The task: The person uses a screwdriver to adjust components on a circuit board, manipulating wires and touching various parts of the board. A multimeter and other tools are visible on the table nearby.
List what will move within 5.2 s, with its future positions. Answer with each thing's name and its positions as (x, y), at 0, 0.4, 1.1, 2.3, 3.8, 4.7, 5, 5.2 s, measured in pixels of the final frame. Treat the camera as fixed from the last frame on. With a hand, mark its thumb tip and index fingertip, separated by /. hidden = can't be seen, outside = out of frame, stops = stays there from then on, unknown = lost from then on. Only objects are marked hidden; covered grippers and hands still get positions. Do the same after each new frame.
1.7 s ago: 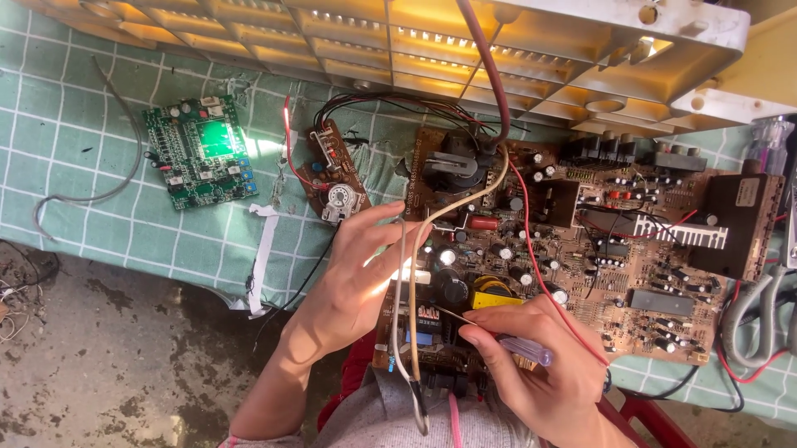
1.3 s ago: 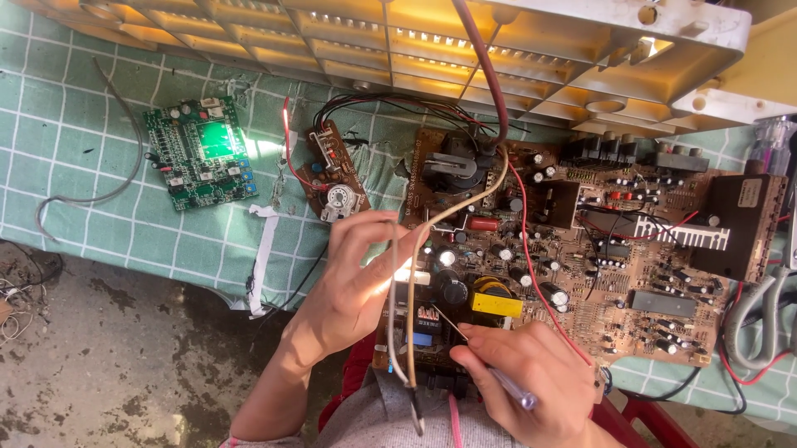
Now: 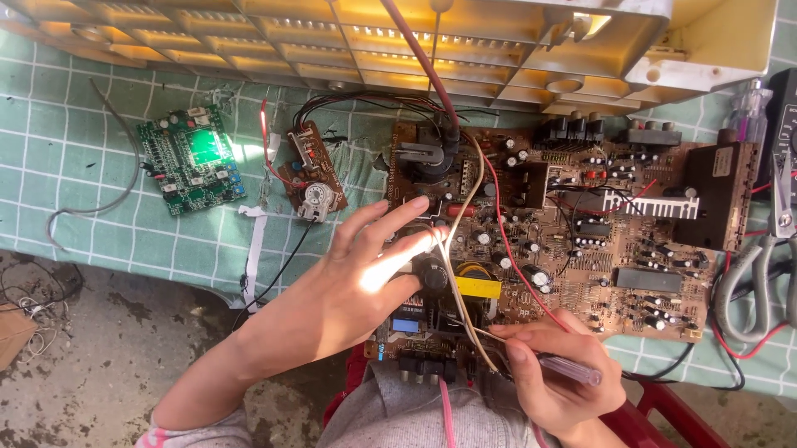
screwdriver with clear purple and red handle: (523, 352) (501, 346) (481, 329) (484, 330) hidden (488, 364) (479, 364) (475, 362)
white and beige wire pair: (447, 264) (445, 264) (440, 260) (440, 260) (467, 262) (489, 252) stops
left hand: (410, 289)/(430, 226) (398, 303)/(400, 300) (392, 311)/(406, 303) (389, 315)/(405, 295) (443, 359)/(430, 317) (445, 342)/(431, 306) stops
right hand: (514, 338)/(526, 341) (478, 343)/(492, 337) (462, 325)/(473, 312) (466, 324)/(477, 318) outside/(549, 447) (468, 365)/(478, 349) (454, 363)/(467, 348) (449, 359)/(461, 351)

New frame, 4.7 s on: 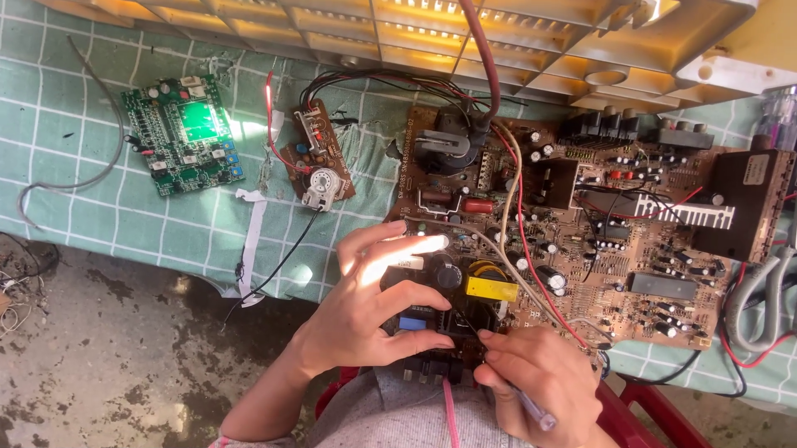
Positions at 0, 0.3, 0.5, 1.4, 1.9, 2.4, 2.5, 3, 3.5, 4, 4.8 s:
screwdriver with clear purple and red handle: (501, 372) (492, 372) (487, 370) (492, 374) (485, 376) (536, 379) (536, 377) (511, 380) (510, 391) (510, 391) (505, 401)
left hand: (454, 346)/(441, 307) (454, 346)/(439, 307) (454, 343)/(440, 308) (454, 345)/(440, 308) (455, 344)/(440, 308) (453, 342)/(440, 307) (454, 343)/(441, 308) (472, 362)/(459, 307) (477, 337)/(448, 313) (470, 337)/(456, 311) (482, 339)/(461, 308)
right hand: (479, 372)/(490, 356) (465, 370)/(479, 355) (459, 365)/(472, 357) (467, 373)/(481, 360) (465, 370)/(475, 363) (539, 395)/(538, 383) (545, 394)/(545, 381) (495, 419)/(515, 404) (499, 436)/(519, 419) (499, 435)/(518, 418) outside/(518, 426)

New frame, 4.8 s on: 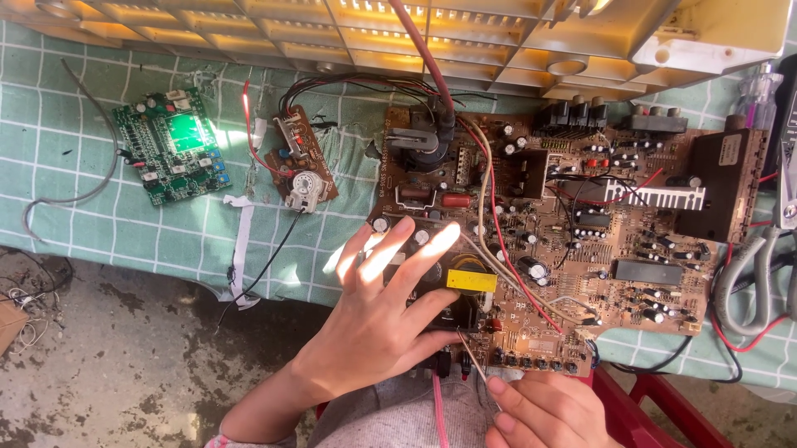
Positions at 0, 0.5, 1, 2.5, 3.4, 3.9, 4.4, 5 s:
screwdriver with clear purple and red handle: (493, 393) (546, 381) (528, 376) (488, 360) (510, 375) (506, 370) (504, 368) (499, 365)
left hand: (466, 331)/(444, 302) (468, 332)/(447, 304) (466, 330)/(454, 299) (463, 331)/(463, 320) (464, 335)/(465, 326) (479, 336)/(481, 304) (478, 333)/(480, 306) (473, 336)/(477, 313)
right hand: (488, 440)/(506, 418) (551, 396)/(552, 383) (511, 381)/(515, 363) (457, 376)/(474, 378) (487, 393)/(509, 393) (487, 390)/(507, 378) (481, 382)/(499, 374) (476, 383)/(495, 376)

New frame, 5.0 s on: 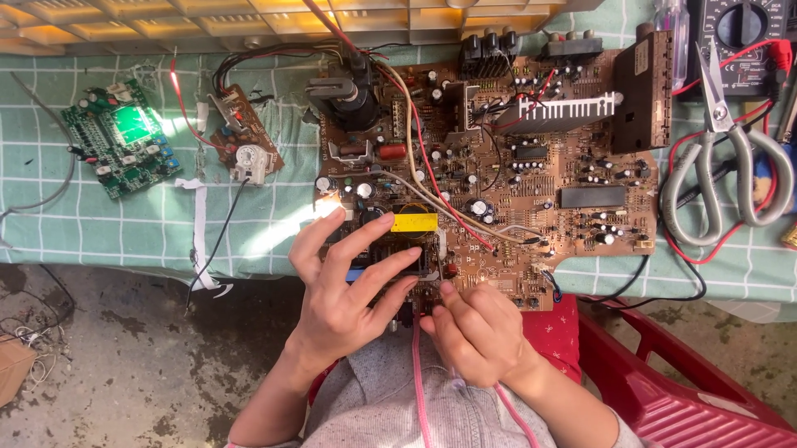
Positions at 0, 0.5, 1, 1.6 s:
screwdriver with clear purple and red handle: (446, 304) (448, 317) (451, 312) (480, 346)
left hand: (413, 276)/(415, 254) (387, 269)/(400, 263) (389, 267)/(401, 264) (403, 309)/(406, 285)
right hand: (425, 323)/(443, 314) (432, 351)/(449, 337) (439, 342)/(454, 329) (482, 392)/(482, 367)

